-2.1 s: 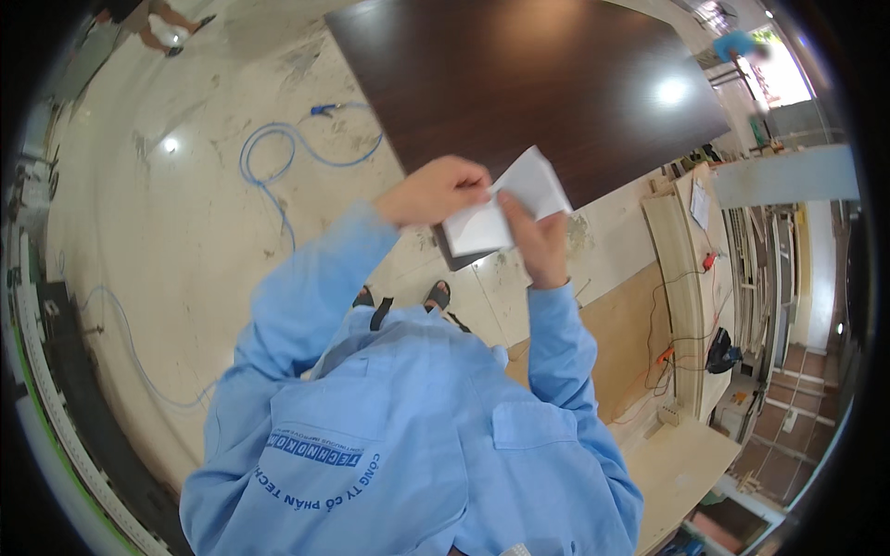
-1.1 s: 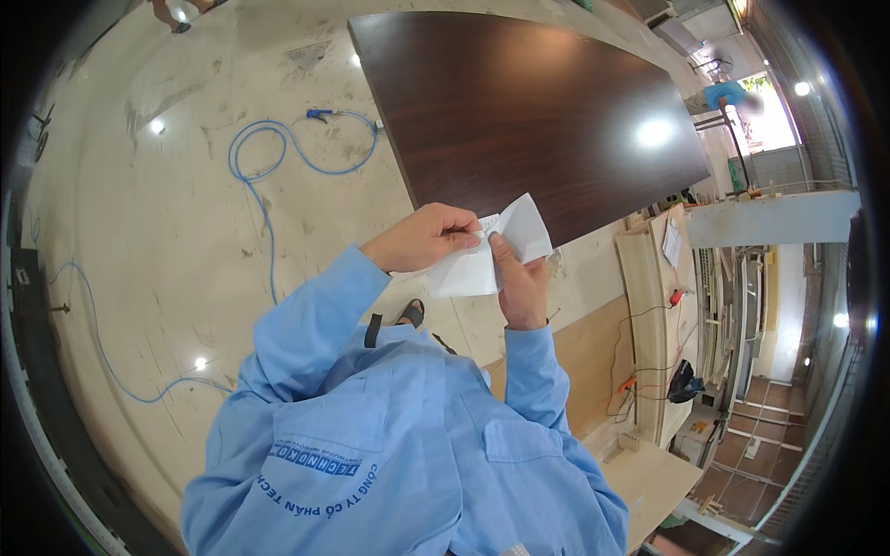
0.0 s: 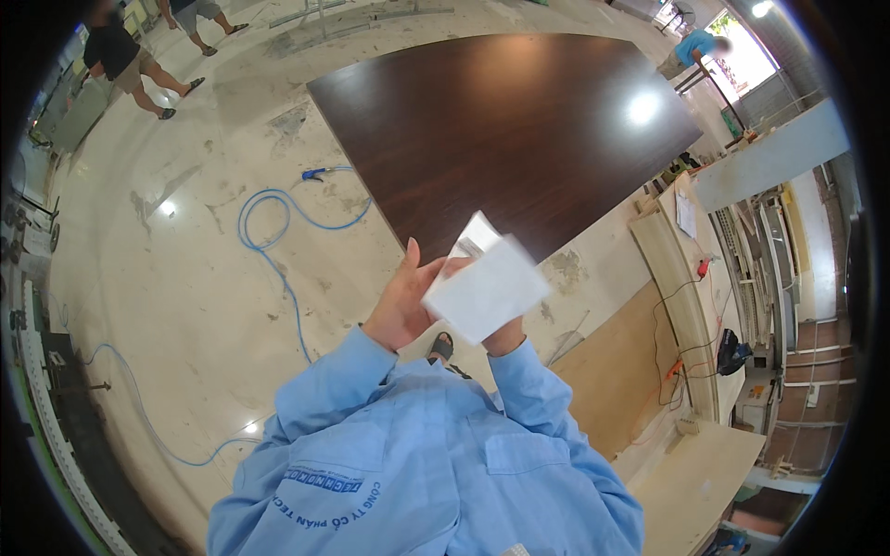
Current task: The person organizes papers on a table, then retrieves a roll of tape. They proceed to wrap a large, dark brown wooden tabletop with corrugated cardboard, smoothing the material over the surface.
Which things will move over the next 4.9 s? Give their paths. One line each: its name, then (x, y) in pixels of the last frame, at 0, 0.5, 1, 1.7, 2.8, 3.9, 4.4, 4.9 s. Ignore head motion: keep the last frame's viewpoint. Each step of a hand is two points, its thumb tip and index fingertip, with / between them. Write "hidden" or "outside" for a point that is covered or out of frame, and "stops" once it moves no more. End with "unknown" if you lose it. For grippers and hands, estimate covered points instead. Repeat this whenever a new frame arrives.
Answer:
white printed paper labels: (485, 282) (459, 278) (441, 280) (454, 276) (446, 293) (448, 265) (401, 256) (320, 257)
left hand: (427, 254)/(455, 251) (434, 287)/(447, 259) (452, 270)/(455, 264) (453, 274)/(457, 267) (451, 269)/(451, 267) (400, 259)/(402, 269) (375, 274)/(381, 268) (310, 280)/(317, 276)
right hand: (461, 298)/(465, 275) (461, 346)/(437, 315) (476, 268)/(476, 260) (472, 258)/(470, 244) (465, 265)/(466, 257) (521, 219)/(513, 218) (484, 199)/(482, 184) (531, 258)/(525, 252)

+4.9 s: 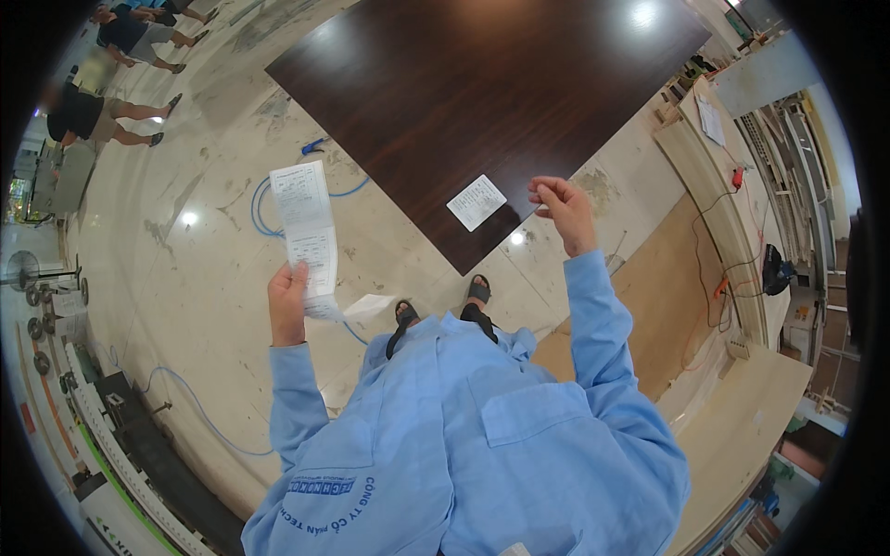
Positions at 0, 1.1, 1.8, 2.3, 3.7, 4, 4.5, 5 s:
white printed paper labels: (309, 236) (461, 196) (463, 183) (453, 204) (448, 288) (444, 286) (520, 210) (436, 256)
left hand: (303, 262)/(312, 255) (418, 252)/(432, 248) (418, 229)/(430, 229) (416, 226)/(430, 231) (431, 281)/(432, 278) (435, 272)/(433, 268) (363, 240)/(367, 234) (425, 228)/(430, 220)
right hand: (539, 187)/(532, 181) (482, 173)/(475, 174) (447, 211)/(443, 201) (467, 271)/(463, 270) (473, 265)/(477, 250) (453, 260)/(452, 243) (518, 196)/(515, 195) (435, 240)/(432, 232)

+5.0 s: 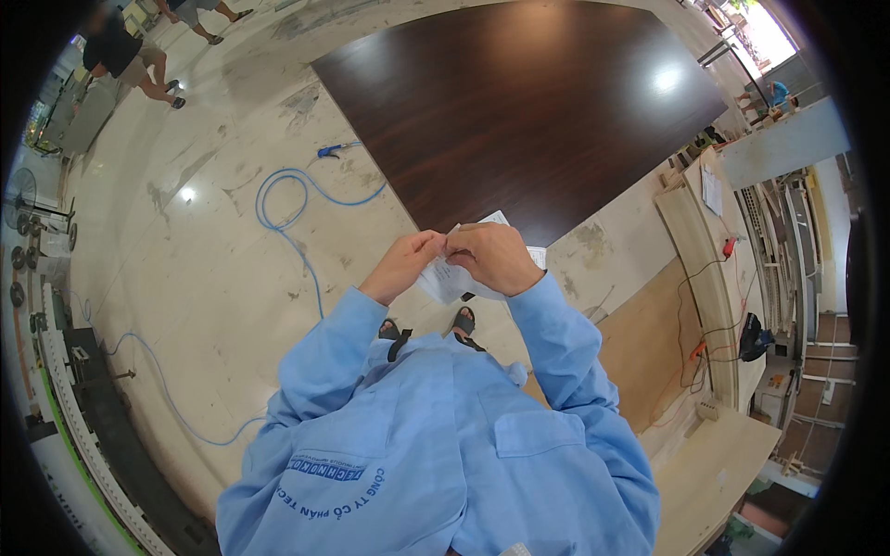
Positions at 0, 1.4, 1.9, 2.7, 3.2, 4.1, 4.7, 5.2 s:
white printed paper labels: (451, 278) (452, 236) (460, 262) (341, 283) (305, 204) (269, 38) outside outside
left hand: (445, 250)/(450, 244) (412, 224)/(413, 230) (446, 256)/(442, 254) (333, 272)/(341, 273) (291, 204)/(296, 202) (267, 41)/(269, 39) outside outside
right hand: (454, 262)/(452, 255) (484, 235)/(480, 228) (477, 243)/(476, 238) (330, 266)/(332, 250) (318, 191)/(321, 186) (277, 23)/(277, 31) outside outside

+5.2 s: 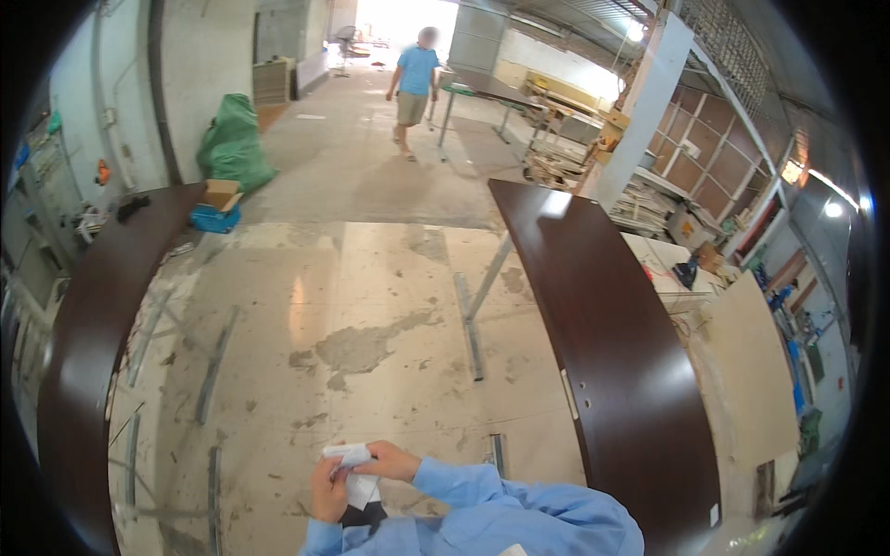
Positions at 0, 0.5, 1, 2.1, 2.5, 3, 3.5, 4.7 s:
white printed paper labels: (353, 470) (408, 291) (387, 190) (449, 122) (476, 119) (496, 115) (486, 107) (483, 93)
left hand: (348, 475)/(347, 461) (402, 286)/(405, 264) (385, 189)/(386, 189) (448, 123)/(449, 126) (474, 118)/(475, 122) (495, 114)/(495, 118) (485, 106)/(485, 108) (482, 93)/(482, 94)
right hand: (356, 473)/(344, 463) (408, 288)/(404, 287) (392, 184)/(392, 186) (453, 119)/(455, 122) (478, 116)/(479, 120) (498, 115)/(498, 118) (489, 108)/(489, 110) (486, 94)/(487, 96)

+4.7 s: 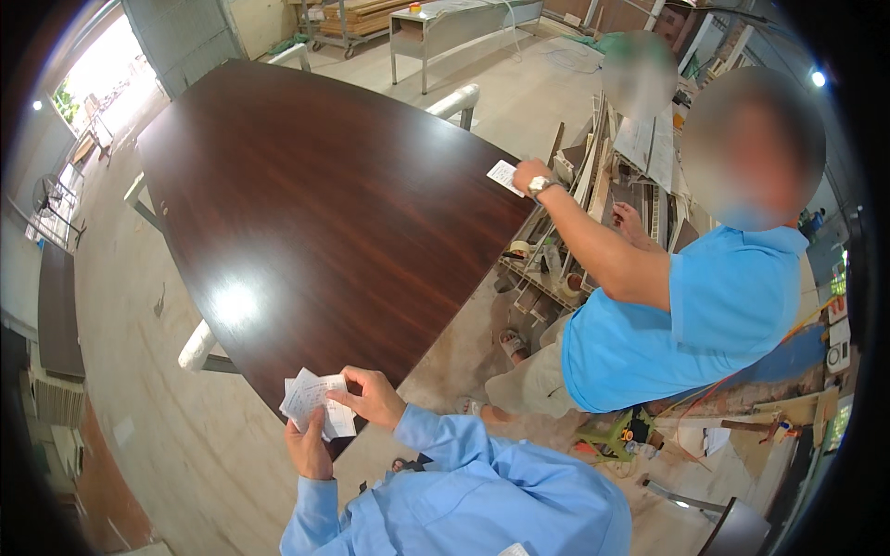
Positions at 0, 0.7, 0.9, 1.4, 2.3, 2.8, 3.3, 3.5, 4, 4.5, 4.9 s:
white printed paper labels: (317, 402) (279, 402) (279, 403) (271, 418) (273, 418) (298, 429) (305, 405) (300, 430) (266, 437) (293, 451) hidden
left hand: (317, 410)/(312, 398) (278, 411)/(279, 396) (269, 415)/(275, 402) (257, 429)/(265, 415) (262, 429)/(270, 417) (280, 434)/(265, 416) (271, 448)/(273, 443) (297, 437)/(301, 434) (270, 441)/(265, 428) (297, 464)/(284, 443) (391, 551)/(394, 545)
right hand: (332, 394)/(339, 390) (293, 384)/(300, 387) (297, 379)/(303, 383) (280, 396)/(281, 394) (330, 361)/(327, 357) (300, 406)/(299, 404) (298, 384)/(299, 375) (287, 413)/(285, 407) (312, 404)/(309, 399) (305, 424)/(300, 421) (343, 390)/(341, 392)

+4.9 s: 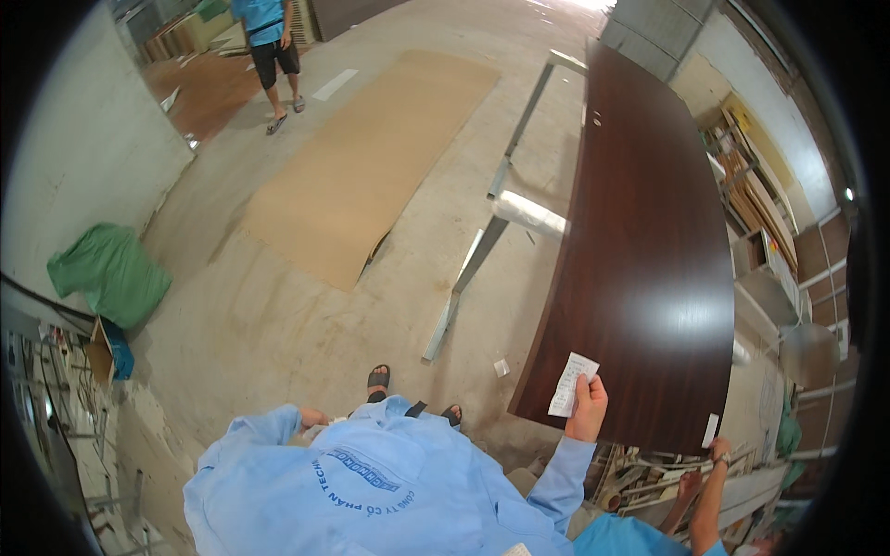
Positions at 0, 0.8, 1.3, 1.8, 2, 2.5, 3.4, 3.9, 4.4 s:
white printed paper labels: hidden hidden (322, 344) (509, 344) (524, 350) (512, 359) (388, 306) (362, 295) (422, 315)
left hand: (330, 433)/(335, 432) (344, 427)/(337, 423) (332, 345)/(336, 330) (508, 350)/(514, 344) (519, 353)/(526, 345) (503, 334)/(511, 332) (383, 316)/(393, 311) (361, 304)/(370, 294) (412, 315)/(428, 308)
right hand: (581, 376)/(577, 374) (442, 366)/(439, 366) (512, 362)/(515, 364) (551, 369)/(560, 361) (528, 367)/(534, 361) (518, 378)/(515, 369) (433, 462)/(430, 457) (431, 423)/(434, 427) (434, 422)/(434, 422)

